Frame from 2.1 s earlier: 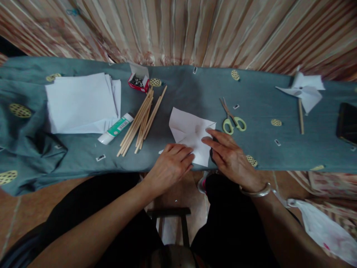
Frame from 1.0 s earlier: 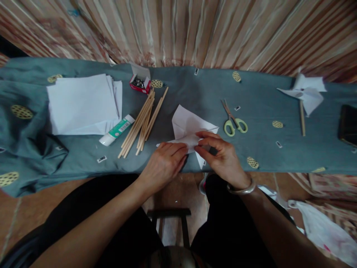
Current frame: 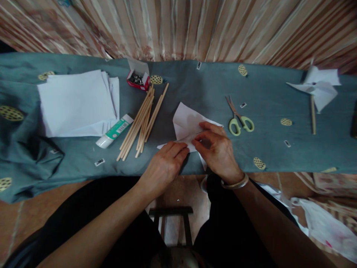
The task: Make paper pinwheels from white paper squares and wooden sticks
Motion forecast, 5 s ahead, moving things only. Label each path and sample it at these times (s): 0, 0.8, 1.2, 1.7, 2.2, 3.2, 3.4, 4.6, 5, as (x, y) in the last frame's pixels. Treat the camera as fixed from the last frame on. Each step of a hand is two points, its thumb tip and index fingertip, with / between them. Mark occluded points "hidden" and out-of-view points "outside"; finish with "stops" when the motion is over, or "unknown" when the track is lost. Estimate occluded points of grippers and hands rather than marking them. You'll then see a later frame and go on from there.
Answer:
white paper pinwheel without a stick: (191, 136) (190, 135) (190, 135) (190, 135) (190, 135) (188, 131) (188, 130) (198, 136) (201, 142)
left hand: (184, 157)/(190, 152) (184, 155)/(189, 147) (172, 147)/(181, 142) (187, 161)/(193, 154) (188, 161)/(193, 154) (184, 156)/(190, 152) (180, 152)/(186, 149) (177, 145)/(186, 139) (194, 160)/(198, 151)
right hand: (196, 140)/(194, 142) (194, 141)/(194, 142) (195, 141)/(194, 142) (195, 140)/(193, 143) (196, 140)/(190, 140) (191, 148)/(182, 137) (189, 149)/(179, 137) (222, 139)/(220, 126) (227, 146)/(221, 141)

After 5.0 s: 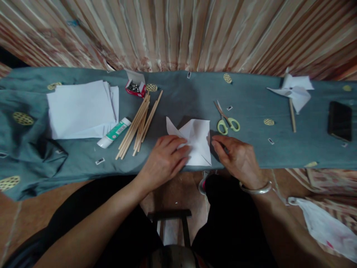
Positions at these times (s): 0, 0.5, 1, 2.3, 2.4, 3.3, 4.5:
left hand: (186, 156)/(189, 148) (187, 162)/(189, 160) (187, 162)/(186, 160) (184, 165)/(189, 159) (184, 165)/(189, 160) stops
right hand: (214, 143)/(210, 140) (213, 145)/(203, 139) (199, 145)/(197, 146) (192, 144)/(190, 133) (192, 144)/(190, 133) (192, 144)/(187, 141) (190, 150)/(183, 143)

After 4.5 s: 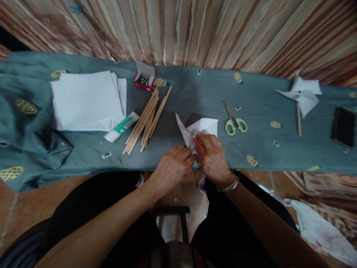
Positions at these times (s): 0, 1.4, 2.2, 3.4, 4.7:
left hand: (192, 163)/(194, 160) (183, 148)/(187, 145) (195, 166)/(194, 161) (190, 156)/(189, 157) (188, 154)/(190, 154)
right hand: (197, 148)/(190, 141) (220, 132)/(220, 121) (222, 141)/(216, 136) (215, 149)/(204, 146) (196, 137)/(193, 139)

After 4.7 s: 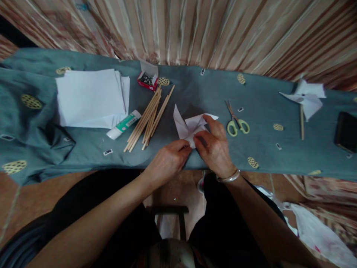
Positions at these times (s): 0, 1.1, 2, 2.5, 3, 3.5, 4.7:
left hand: (188, 154)/(190, 154) (187, 155)/(189, 155) (182, 145)/(187, 143) (186, 138)/(190, 137) (189, 137)/(189, 137) (190, 138)/(190, 139) (179, 129)/(183, 123)
right hand: (197, 138)/(194, 139) (195, 138)/(188, 136) (202, 146)/(189, 134) (200, 144)/(188, 134) (199, 143)/(188, 134) (199, 141)/(188, 133) (201, 141)/(190, 134)

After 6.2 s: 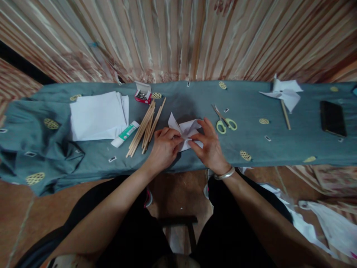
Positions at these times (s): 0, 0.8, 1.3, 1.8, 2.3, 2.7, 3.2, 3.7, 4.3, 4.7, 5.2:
white paper pinwheel without a stick: (185, 136) (184, 135) (185, 134) (185, 134) (186, 134) (186, 134) (185, 133) (185, 133) (186, 134) (182, 138) (180, 144)
left hand: (179, 143)/(185, 143) (182, 147)/(188, 146) (183, 146)/(188, 145) (186, 147)/(188, 143) (186, 150)/(189, 148) (186, 149)/(189, 146) (186, 148)/(189, 146) (184, 148)/(189, 144) (170, 129)/(166, 116) (163, 124)/(179, 133) (179, 146)/(182, 144)
right hand: (189, 142)/(188, 142) (190, 141)/(187, 141) (190, 141)/(184, 141) (190, 141)/(188, 142) (191, 141)/(188, 143) (191, 142)/(188, 143) (192, 141)/(185, 137) (188, 148)/(184, 137) (194, 141)/(186, 137) (193, 145)/(184, 140) (191, 153)/(182, 147)

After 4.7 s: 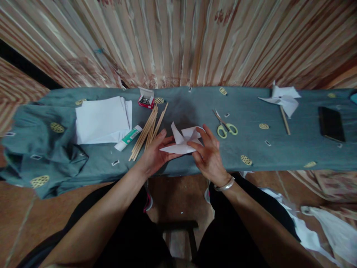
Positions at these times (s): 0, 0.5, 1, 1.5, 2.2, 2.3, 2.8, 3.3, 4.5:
white paper pinwheel without a stick: (185, 142) (182, 148) (178, 148) (176, 149) (172, 140) (169, 139) (169, 138) (170, 139) (180, 139)
left hand: (166, 129)/(181, 138) (181, 150)/(184, 149) (181, 153)/(181, 147) (180, 154)/(181, 147) (174, 144)/(172, 135) (172, 143)/(170, 133) (170, 143)/(166, 136) (170, 143)/(166, 137) (181, 143)/(177, 138)
right hand: (195, 150)/(187, 145) (193, 158)/(184, 151) (176, 175)/(177, 151) (184, 178)/(176, 151) (189, 156)/(183, 137) (195, 143)/(195, 124) (169, 140)/(170, 133) (169, 141)/(173, 134) (181, 141)/(183, 133)

